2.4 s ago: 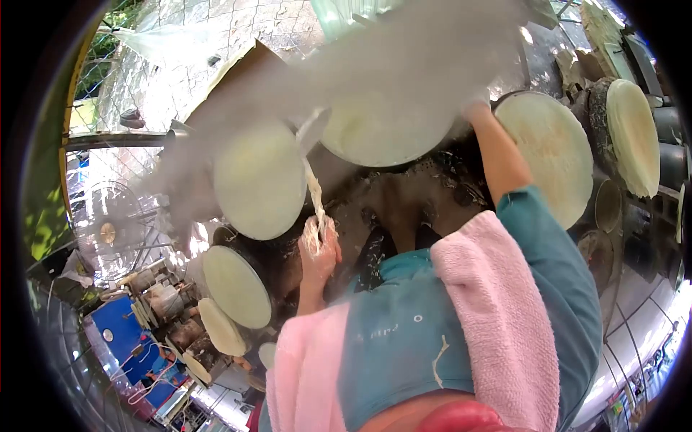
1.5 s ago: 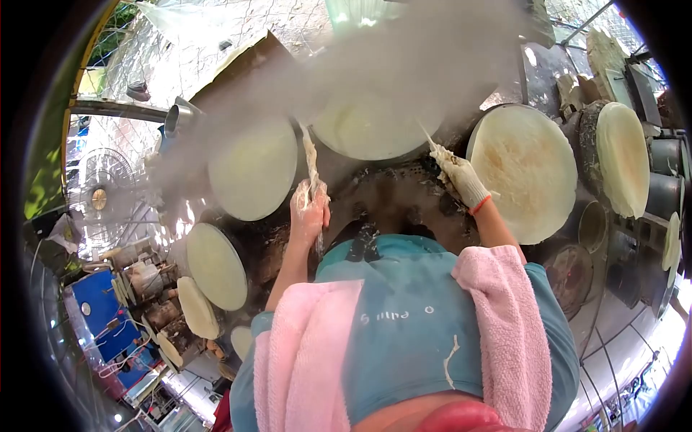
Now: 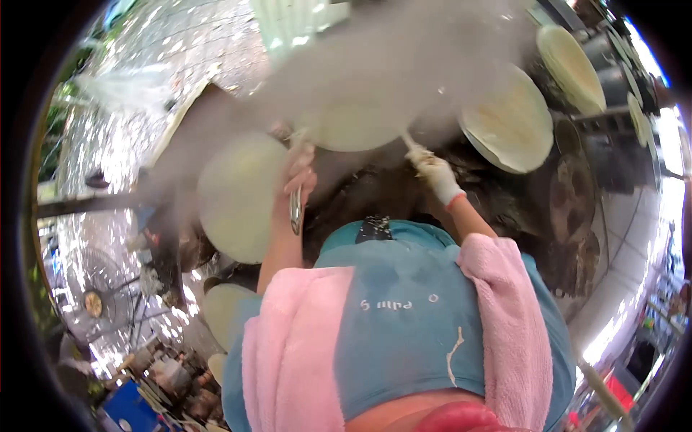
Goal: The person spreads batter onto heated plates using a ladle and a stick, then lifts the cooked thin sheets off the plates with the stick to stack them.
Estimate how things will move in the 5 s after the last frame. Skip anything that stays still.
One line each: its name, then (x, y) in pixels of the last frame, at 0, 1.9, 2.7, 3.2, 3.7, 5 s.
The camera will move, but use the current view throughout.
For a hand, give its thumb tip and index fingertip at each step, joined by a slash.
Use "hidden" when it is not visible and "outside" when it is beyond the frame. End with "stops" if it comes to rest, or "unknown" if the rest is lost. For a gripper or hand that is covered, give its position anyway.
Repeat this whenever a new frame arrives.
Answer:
metal ladle: (297, 157) (453, 146) (441, 386) (441, 384) (441, 382) outside
long flat wooden stick: (408, 140) hidden hidden (413, 375) (430, 379) (411, 373)
thin round cooked sheet: (508, 119) (585, 59) (580, 77) stops
left hand: (294, 151)/(307, 135) (460, 185)/(459, 168) (445, 391)/(451, 383) (431, 407)/(433, 406) (434, 382)/(437, 379) outside
right hand: (411, 161)/(407, 158) (619, 85)/(621, 86) (542, 152)/(543, 142) (456, 366)/(447, 361) (457, 374)/(452, 368) (457, 359)/(447, 355)

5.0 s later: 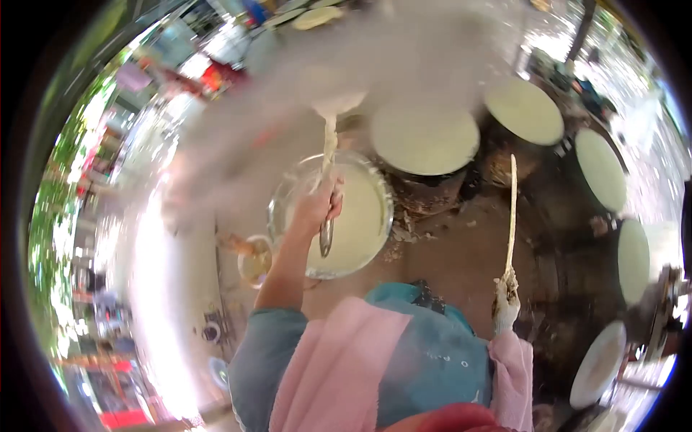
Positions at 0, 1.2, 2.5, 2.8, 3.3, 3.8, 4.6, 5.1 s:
metal ladle: (329, 157) (608, 388) (644, 307) (642, 309) (635, 309) (631, 314) (617, 326) (641, 282)
long flat wooden stick: (512, 225) (581, 401) (601, 388) (592, 400) (604, 382) (607, 368) (600, 376) (594, 356)
left hand: (333, 169)/(343, 181) (605, 392)/(602, 389) (638, 311)/(635, 310) (636, 315)/(633, 314) (628, 314)/(625, 312) (625, 315)/(624, 309) (619, 310)/(618, 307) (636, 276)/(634, 274)
right hand: (500, 283)/(507, 272) (572, 395)/(565, 400) (595, 390)/(591, 390) (586, 400)/(585, 399) (594, 394)/(593, 391) (590, 395)/(591, 392) (596, 370)/(594, 366) (595, 348)/(591, 345)

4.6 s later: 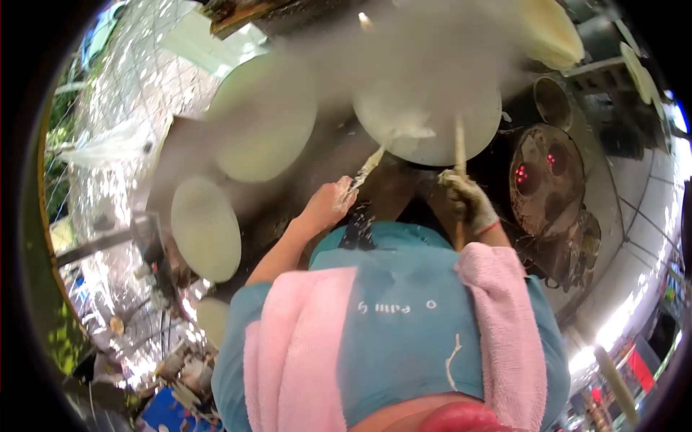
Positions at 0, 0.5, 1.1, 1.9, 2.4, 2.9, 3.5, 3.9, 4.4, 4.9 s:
metal ladle: (370, 164) (279, 158) (325, 170) (360, 176) (392, 155) (397, 109) (415, 116) (389, 146) (284, 272) (248, 385)
long flat wooden stick: (460, 146) (425, 155) (437, 173) (472, 162) (494, 156) (492, 156) (467, 167) (495, 157) (426, 153) (258, 291)
left hand: (350, 193)/(346, 190) (283, 192)/(282, 189) (333, 206)/(331, 204) (377, 212)/(374, 214) (401, 189)/(396, 197) (409, 115)/(404, 125) (427, 129)/(424, 130) (381, 155)/(397, 159) (283, 275)/(297, 281) (251, 385)/(256, 382)
right hand: (453, 178)/(448, 178) (414, 165)/(412, 168) (455, 188)/(455, 189) (502, 97)/(508, 88) (499, 180)/(496, 173) (493, 177)/(488, 164) (454, 188)/(455, 179) (483, 179)/(483, 167) (463, 202)/(466, 185) (301, 294)/(284, 280)

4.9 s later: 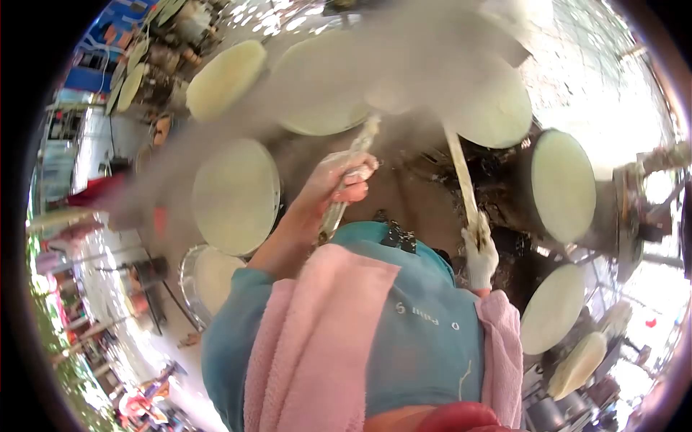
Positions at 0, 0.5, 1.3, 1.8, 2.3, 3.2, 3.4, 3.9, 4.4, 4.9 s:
metal ladle: (360, 146) (245, 210) (248, 314) (209, 317) (204, 310) (229, 295) (239, 301) (264, 315) (195, 377) (164, 326)
long flat wooden stick: (462, 173) (411, 90) (288, 16) (192, 5) (234, 65) (234, 228) (252, 252) (289, 305) (261, 317) (284, 221)
thin round cooked sheet: (322, 84) (322, 84) (327, 80) (257, 45) (221, 80) stops
left hand: (361, 154)/(375, 168) (238, 218)/(250, 210) (244, 322)/(240, 306) (209, 320)/(209, 312) (213, 322)/(207, 308) (235, 306)/(237, 307) (236, 290)/(237, 292) (263, 315)/(268, 313) (198, 383)/(198, 374) (168, 329)/(176, 326)
right hand: (470, 235)/(486, 218) (424, 116)/(433, 107) (330, 38)/(328, 30) (208, 11)/(212, 7) (205, 93)/(204, 92) (255, 249)/(251, 224) (275, 281)/(270, 259) (316, 320)/(319, 312) (307, 341)/(299, 327) (325, 270)/(324, 252)

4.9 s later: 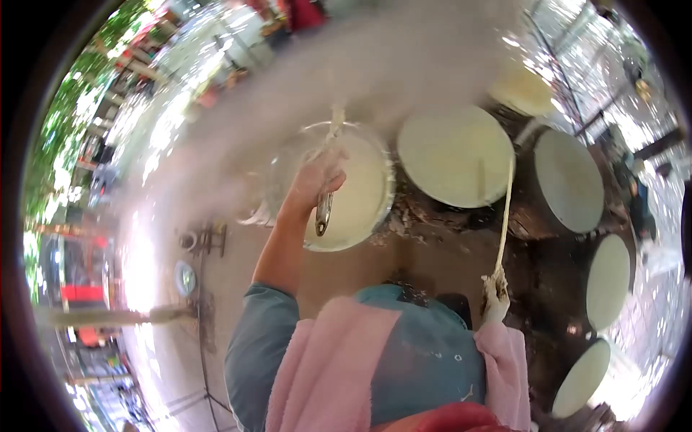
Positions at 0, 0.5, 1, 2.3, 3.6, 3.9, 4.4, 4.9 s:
metal ladle: (333, 135) (589, 167) (586, 179) (525, 163) (530, 154) (542, 157) (555, 208) (495, 168)
long flat wooden stick: (505, 221) (594, 244) (596, 211) (597, 189) (580, 188) (591, 187) (595, 219) (558, 215)
left hand: (334, 144)/(344, 153) (590, 163)/(592, 178) (587, 186)/(580, 182) (532, 186)/(526, 180) (535, 164)/(525, 162) (543, 166)/(534, 165) (550, 214)/(543, 215) (501, 182)/(496, 168)
right hand: (488, 280)/(498, 269) (576, 285)/(579, 280) (590, 232)/(589, 238) (599, 207)/(595, 205) (601, 212)/(595, 205) (600, 199)/(594, 195) (592, 238)/(584, 235) (555, 217)/(551, 223)

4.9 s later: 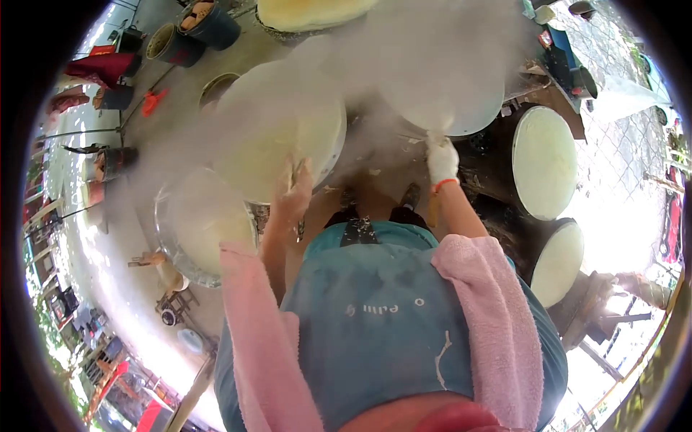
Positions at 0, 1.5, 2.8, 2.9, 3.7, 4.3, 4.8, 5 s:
metal ladle: (295, 157) (388, 164) (433, 80) (433, 81) (437, 91) (504, 104) (529, 289) (529, 299)
long flat wooden stick: (436, 127) (526, 95) (514, 129) (481, 115) (472, 115) (508, 227) (494, 315) (490, 287)
left hand: (309, 170)/(299, 152) (410, 193)/(406, 197) (446, 70)/(441, 75) (466, 88)/(462, 94) (433, 82)/(450, 85) (491, 115)/(487, 126) (523, 279)/(520, 299) (523, 300)/(518, 311)
right hand: (431, 134)/(432, 138) (501, 66)/(504, 62) (516, 155)/(512, 148) (490, 151)/(484, 148) (491, 148)/(485, 140) (481, 265)/(484, 263) (463, 335)/(467, 338) (466, 321)/(471, 319)

